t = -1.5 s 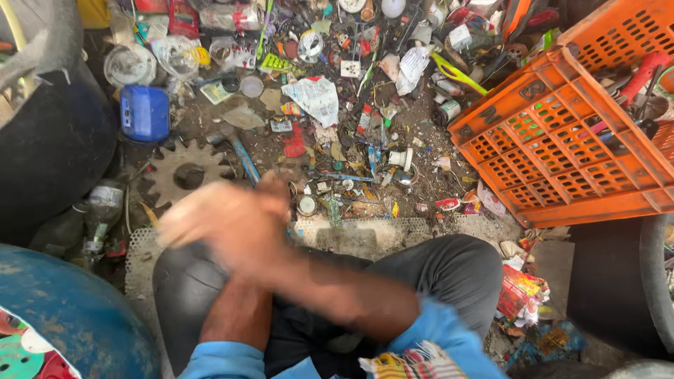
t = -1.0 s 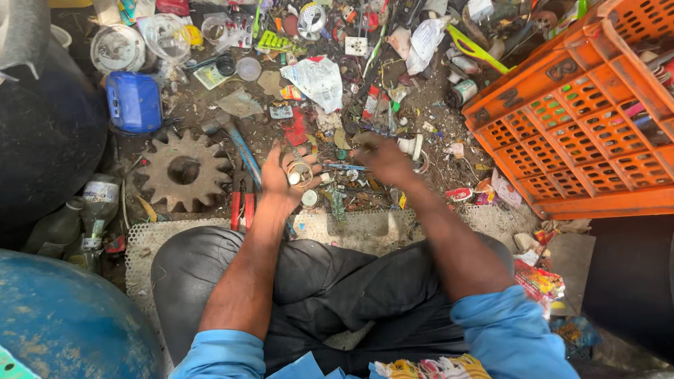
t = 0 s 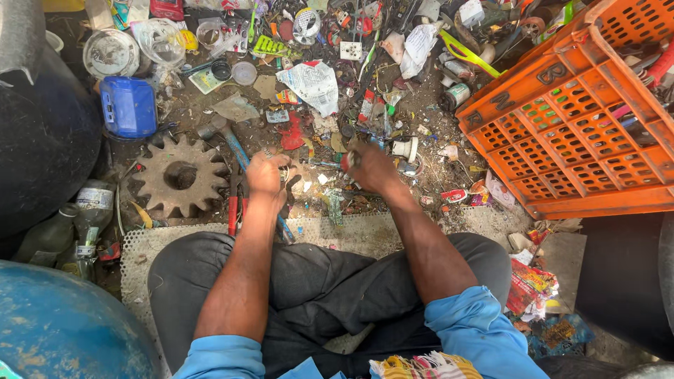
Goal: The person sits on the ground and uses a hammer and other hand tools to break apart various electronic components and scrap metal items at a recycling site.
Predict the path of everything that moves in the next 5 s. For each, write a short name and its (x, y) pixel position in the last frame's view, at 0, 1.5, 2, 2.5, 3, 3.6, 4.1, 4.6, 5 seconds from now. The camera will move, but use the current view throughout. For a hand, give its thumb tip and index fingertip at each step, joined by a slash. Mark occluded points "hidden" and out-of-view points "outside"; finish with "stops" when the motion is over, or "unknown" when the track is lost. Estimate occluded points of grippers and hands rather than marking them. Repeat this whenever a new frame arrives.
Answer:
left hand: (282, 157)/(275, 150) (296, 158)/(293, 155) (301, 158)/(299, 156) (298, 155)/(300, 155) stops
right hand: (350, 161)/(354, 147) (372, 129)/(372, 133) (379, 128)/(375, 130) (370, 172)/(381, 167) (344, 158)/(342, 159) (339, 173)/(346, 171) (332, 172)/(325, 164) (344, 153)/(338, 150) (352, 160)/(348, 155)

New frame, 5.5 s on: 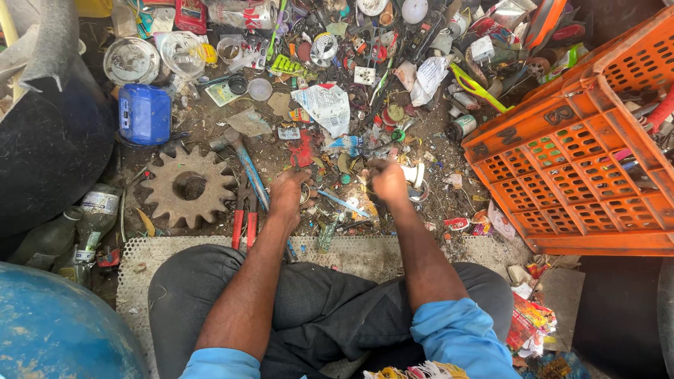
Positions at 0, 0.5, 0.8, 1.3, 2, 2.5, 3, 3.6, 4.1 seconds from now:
thin blue plastic stick: (343, 203) (343, 203) (343, 203) (343, 203) (343, 203) (343, 203) (343, 203) (340, 183) (338, 173)
left hand: (308, 172)/(309, 171) (310, 171)/(313, 171) (310, 171)/(313, 171) (310, 171)/(312, 172) (289, 159)/(313, 168) (302, 162)/(318, 171) (290, 162)/(303, 171) (309, 167)/(325, 173) (303, 164)/(316, 167)
right hand: (372, 172)/(367, 164) (383, 162)/(381, 157) (368, 173)/(365, 161) (385, 162)/(381, 152) (367, 167)/(365, 159) (347, 171)/(343, 166) (359, 161)/(351, 174) (344, 158)/(336, 160) (352, 189)/(356, 186)

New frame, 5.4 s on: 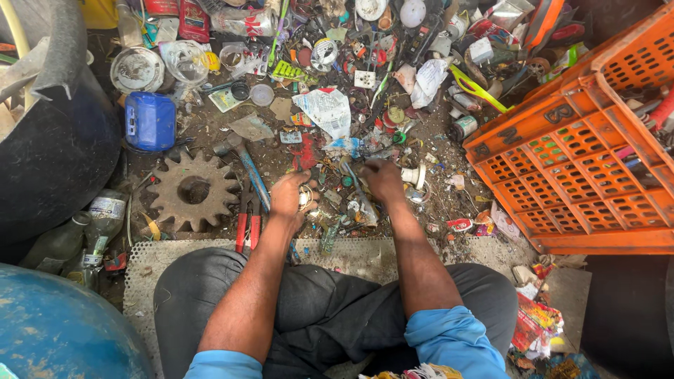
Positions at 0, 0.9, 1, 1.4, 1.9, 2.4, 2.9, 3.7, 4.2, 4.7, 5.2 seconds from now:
bunch of metal rings and small scraps: (304, 197) (305, 192) (307, 196) (308, 195) (306, 194) (311, 196) (311, 195) (376, 208) (423, 217) hidden hidden
left hand: (308, 173)/(309, 172) (306, 171)/(309, 168) (308, 172)/(310, 170) (311, 172)/(312, 171) (310, 169)/(312, 169) (311, 174)/(315, 171) (303, 164)/(318, 170) (353, 219)/(348, 197) (280, 158)/(282, 155) (282, 162)/(286, 159) (289, 166)/(290, 160)
right hand: (370, 169)/(370, 162) (378, 151)/(383, 149) (371, 156)/(379, 150) (416, 140)/(413, 134) (420, 131)/(417, 132) (392, 147)/(384, 149) (391, 163)/(387, 161) (356, 195)/(333, 190) (445, 198)/(441, 201) (546, 268)/(548, 265) (518, 206)/(515, 182)

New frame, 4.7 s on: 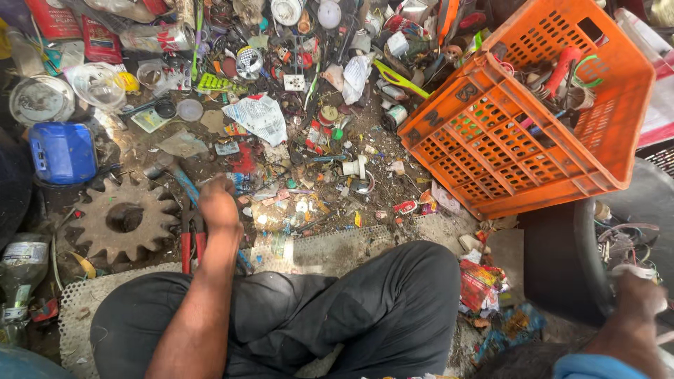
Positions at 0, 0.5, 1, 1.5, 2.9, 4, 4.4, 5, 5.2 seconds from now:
left hand: (219, 178)/(225, 175) (228, 181)/(229, 174) (233, 181)/(235, 181) (234, 182)/(236, 181) (215, 183)/(213, 177) (248, 182)/(245, 181) (250, 184)/(248, 182) (272, 189)/(268, 192) (272, 193)/(268, 195)
right hand: (487, 236)/(489, 232) (451, 184)/(445, 162) (375, 161)/(371, 147) (359, 152)/(365, 148) (341, 198)/(343, 178) (288, 211)/(293, 206) (289, 257)/(270, 245) (465, 211)/(462, 210) (368, 212)/(355, 207)

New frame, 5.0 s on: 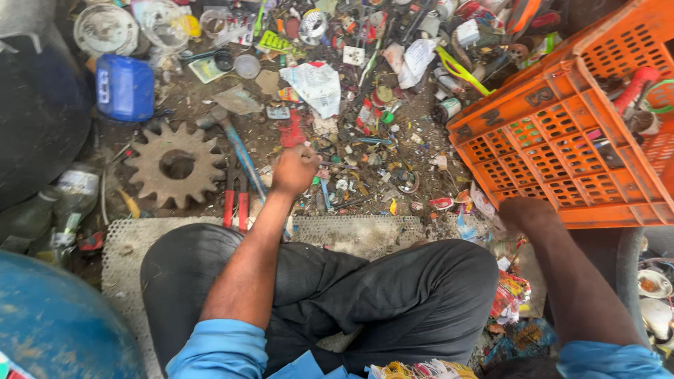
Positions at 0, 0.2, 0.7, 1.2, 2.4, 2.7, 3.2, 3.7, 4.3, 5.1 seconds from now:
thin blue plastic stick: (325, 195) (325, 195) (325, 195) (330, 182) (324, 154) (206, 34) hidden hidden hidden hidden
small green cap: (316, 180) (316, 180) (316, 180) (316, 180) (316, 180) (316, 180) (316, 180) (316, 180) (316, 180) (299, 171)
left hand: (319, 157)/(313, 159) (317, 160)/(313, 162) (312, 161)/(310, 164) (294, 146)/(300, 155) (281, 143)/(286, 143) (270, 142)/(276, 140) (276, 138)/(290, 145) (287, 142)/(293, 145) (275, 142)/(284, 145) (274, 135)/(280, 137)
right hand: (502, 213)/(499, 212) (405, 197)/(393, 190) (343, 185)/(338, 177) (332, 187)/(338, 188) (328, 162)/(326, 166) (303, 60)/(294, 62) (324, 143)/(321, 145) (335, 154)/(335, 152) (303, 155)/(305, 150) (310, 180)/(316, 177)

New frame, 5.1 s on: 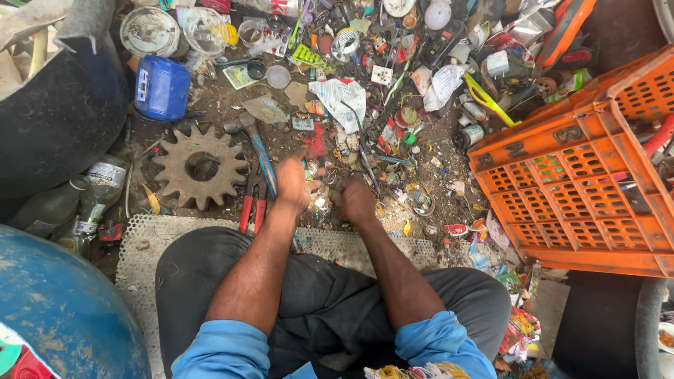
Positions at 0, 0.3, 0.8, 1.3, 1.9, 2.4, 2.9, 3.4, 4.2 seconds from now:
small green cap: (325, 185) (322, 182) (326, 188) (322, 184) (312, 180) (317, 184) (322, 189) (328, 193) (321, 192)
left hand: (304, 148)/(309, 149) (324, 154)/(329, 154) (331, 164)/(334, 167) (323, 159)/(328, 164) (313, 154)/(319, 159) (307, 164)/(312, 164) (337, 194)/(336, 195) (343, 194)/(338, 187) (340, 197)/(339, 188)
right hand: (333, 194)/(339, 192) (353, 180)/(355, 173) (360, 192)/(363, 189) (377, 188)/(372, 190) (378, 183)/(375, 181) (355, 199)/(353, 197) (367, 186)/(358, 183) (361, 186)/(353, 180) (385, 189)/(383, 192)

